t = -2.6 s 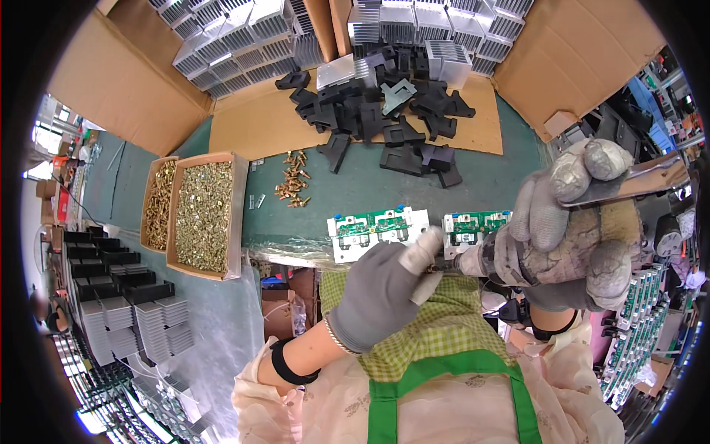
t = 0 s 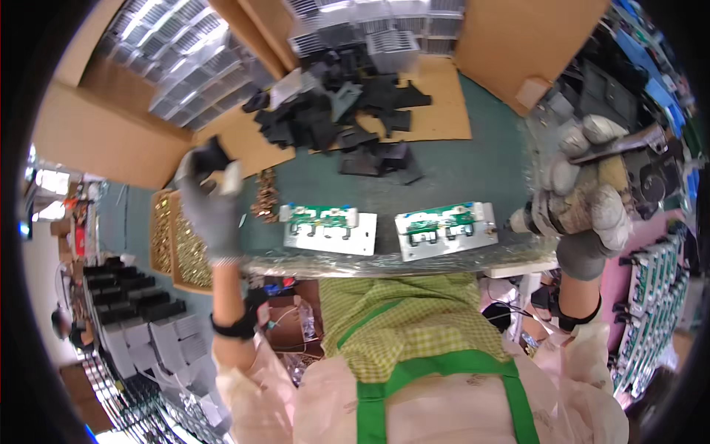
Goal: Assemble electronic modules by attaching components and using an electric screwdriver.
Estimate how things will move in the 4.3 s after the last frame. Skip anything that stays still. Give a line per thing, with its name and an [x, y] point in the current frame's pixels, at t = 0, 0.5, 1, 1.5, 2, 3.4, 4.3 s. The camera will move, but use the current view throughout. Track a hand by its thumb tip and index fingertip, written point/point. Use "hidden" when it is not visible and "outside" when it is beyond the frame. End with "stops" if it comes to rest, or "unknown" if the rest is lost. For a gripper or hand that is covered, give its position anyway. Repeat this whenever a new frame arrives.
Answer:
tape-wrapped electric screwdriver: [588, 200] [611, 207] [620, 204] [566, 211] [541, 216] [509, 267] [568, 201]
black plastic bracket: [211, 155] [499, 249] [502, 252] hidden hidden hidden [494, 254]
brass screw: [491, 231] [529, 232] [555, 234] hidden hidden hidden hidden
brass screw: hidden hidden hidden hidden hidden [385, 278] [434, 245]
left hand: [239, 167]/[218, 148] [494, 265]/[486, 255] [488, 263]/[483, 248] [487, 264]/[487, 251] [474, 265]/[473, 252] [396, 283]/[385, 271] [375, 160]/[406, 124]
right hand: [602, 203]/[583, 115] [620, 217]/[598, 130] [600, 227]/[600, 135] [521, 251]/[525, 175] [488, 259]/[483, 180] [571, 301]/[507, 102] [616, 216]/[577, 85]

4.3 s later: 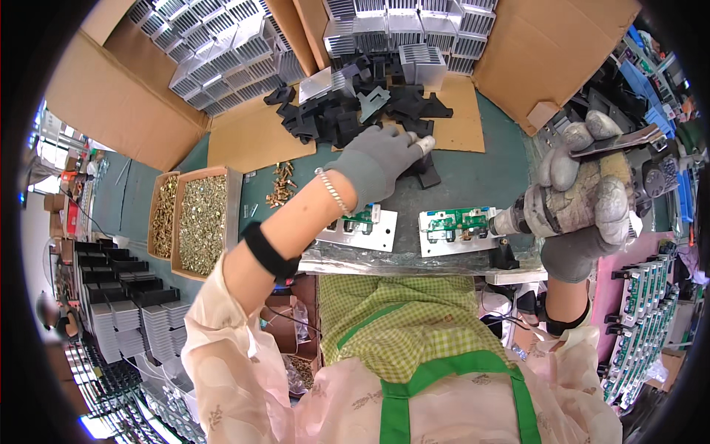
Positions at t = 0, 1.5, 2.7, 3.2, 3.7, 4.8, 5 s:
tape-wrapped electric screwdriver: [579, 200] [597, 214] [547, 222] [523, 229] [526, 226] [484, 236] [492, 227]
black plastic bracket: hidden [467, 154] [432, 265] [436, 264] [433, 261] stops
brass screw: [467, 234] [500, 242] [441, 252] [435, 248] [436, 251] [428, 250] [428, 250]
left hand: [398, 162]/[430, 132] [468, 168]/[455, 135] [417, 271]/[444, 258] [419, 268]/[438, 264] [445, 271]/[440, 263] stops
right hand: [618, 209]/[589, 109] [604, 215]/[593, 149] [552, 271]/[546, 160] [497, 256]/[506, 157] [498, 262]/[505, 174] [477, 253]/[478, 153] [491, 238]/[486, 138]

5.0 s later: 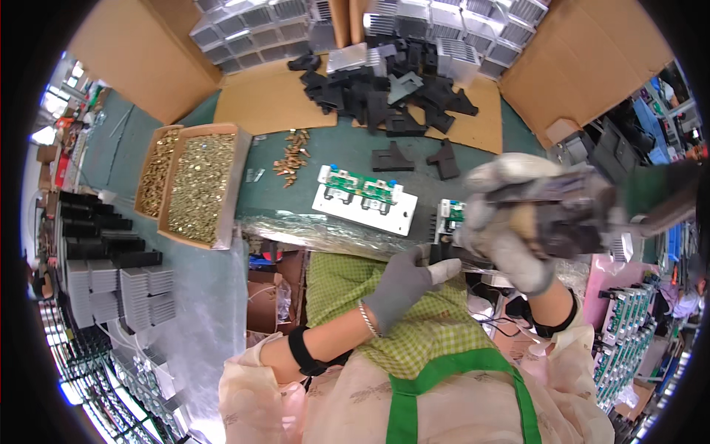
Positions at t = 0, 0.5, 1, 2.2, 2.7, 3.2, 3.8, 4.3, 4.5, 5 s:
tape-wrapped electric screwdriver: [530, 220] [588, 208] [607, 231] [606, 224] [595, 216] [501, 207] [495, 202] [513, 202] [512, 202] [500, 210]
black plastic bracket: [392, 159] [392, 159] [392, 159] hidden [423, 193] [399, 243] [395, 238] stops
brass screw: hidden hidden hidden [490, 234] [473, 240] [405, 227] [404, 225] [409, 221] [408, 223] [404, 227]
left hand: [458, 260]/[448, 254] [292, 187]/[284, 178] [373, 231]/[384, 219] [423, 170]/[379, 162] [417, 226]/[405, 179] [388, 242]/[387, 243] [402, 249]/[384, 236] [400, 251]/[382, 237] unknown
right hand: [533, 229]/[532, 137] [611, 213]/[592, 141] [657, 257]/[638, 138] [637, 258]/[631, 151] [634, 258]/[619, 131] [457, 239]/[474, 117] [454, 230]/[470, 121] [462, 236]/[484, 126] [463, 238]/[485, 128] [458, 245]/[472, 137]

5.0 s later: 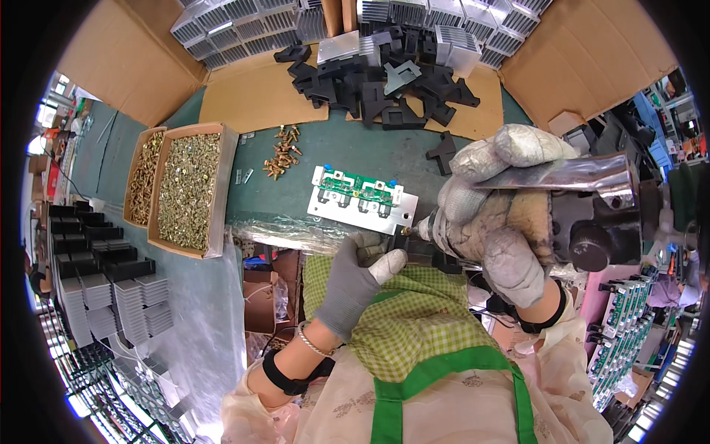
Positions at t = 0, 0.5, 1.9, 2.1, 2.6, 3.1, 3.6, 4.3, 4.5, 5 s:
tape-wrapped electric screwdriver: [516, 224] [488, 226] [584, 226] [591, 228] [569, 271] [620, 217] [606, 220] [577, 223] [565, 229] [363, 173]
black plastic bracket: [398, 239] [398, 240] [422, 240] stops
black plastic bracket: [442, 152] [442, 152] [442, 152] [442, 152] [442, 152] [388, 141] [323, 133] [296, 193] [299, 219] [338, 224]
brass screw: [405, 231] [405, 231] [424, 225] stops
brass screw: hidden hidden hidden hidden [404, 250] [498, 213] [508, 220] [469, 232] [449, 239] [350, 211]
left hand: [402, 255]/[383, 238] [405, 251]/[385, 238] [273, 173]/[268, 164] [311, 216]/[318, 208] [373, 247]/[408, 256] [464, 172]/[435, 157] [300, 153]/[320, 114] [318, 201]/[275, 195] [309, 240]/[286, 214] [332, 228]/[332, 231]
right hand: [469, 262]/[485, 140] [435, 263]/[442, 154] [597, 282]/[595, 102] [623, 298]/[625, 98] [598, 353]/[619, 136] [659, 232]/[654, 139] [644, 227]/[638, 142] [625, 226]/[593, 111] [626, 237]/[588, 99] [376, 199]/[374, 66]

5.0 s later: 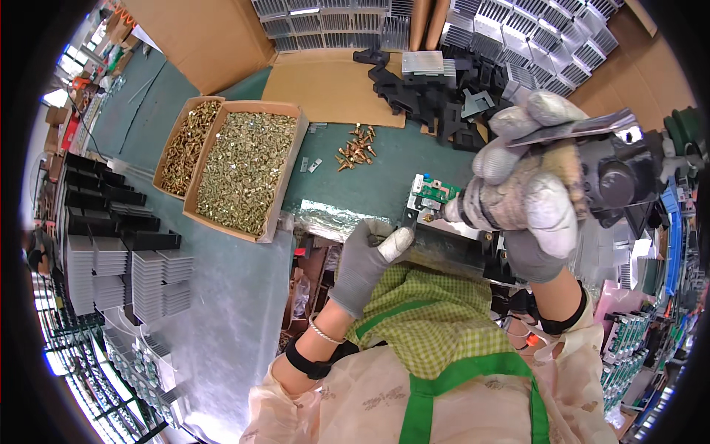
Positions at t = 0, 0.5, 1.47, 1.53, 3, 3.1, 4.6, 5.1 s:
tape-wrapped electric screwdriver: [538, 186] [501, 180] [508, 169] [552, 167] [551, 118] stops
heatsink module with green circuit board: [521, 242] [521, 242] [521, 242] [521, 242] outside outside [591, 433] [584, 430]
heatsink module with green circuit board: [439, 204] [439, 204] [439, 204] [439, 204] [587, 291] [589, 293] [574, 374] [575, 362]
black plastic bracket: [499, 267] [499, 267] [499, 267] [499, 267] [552, 443] [554, 435] [585, 424] [578, 418]
black plastic bracket: [487, 250] [487, 250] [487, 250] [487, 250] [550, 314] [554, 318] [540, 399] [544, 384]
black plastic bracket: [404, 228] [406, 219] [406, 222] [403, 224] hidden hidden [597, 378] [597, 367]
brass screw: [487, 237] [487, 237] [487, 237] [487, 237] hidden hidden [538, 390] [540, 374]
brass screw: [427, 216] [418, 215] [417, 215] [417, 215] hidden hidden [587, 359] [588, 347]
left hand: [404, 230]/[394, 233] [410, 232]/[397, 236] [415, 233]/[399, 243] [415, 232]/[399, 241] [562, 319]/[581, 281] [580, 318]/[583, 276] [594, 368]/[581, 341] [588, 352]/[580, 341]
right hand: [526, 206]/[521, 107] [460, 201]/[472, 117] [476, 196]/[475, 102] [541, 182]/[529, 85] outside outside [586, 434]/[596, 435] [570, 438]/[580, 436]

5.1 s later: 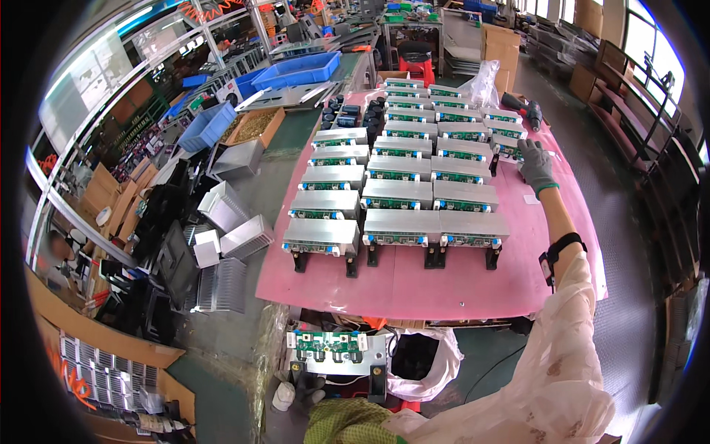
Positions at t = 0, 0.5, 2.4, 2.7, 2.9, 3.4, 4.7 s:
heatsink module with green circuit board: [336, 352] [382, 325] hidden hidden hidden hidden hidden
black plastic bracket: [297, 375] [363, 369] hidden hidden hidden hidden hidden
brass screw: [295, 366] [376, 356] hidden hidden hidden hidden hidden
left hand: [290, 380]/[302, 361] [396, 395]/[339, 359] outside outside outside outside unknown
right hand: [525, 161]/[520, 141] [403, 354]/[374, 280] unknown

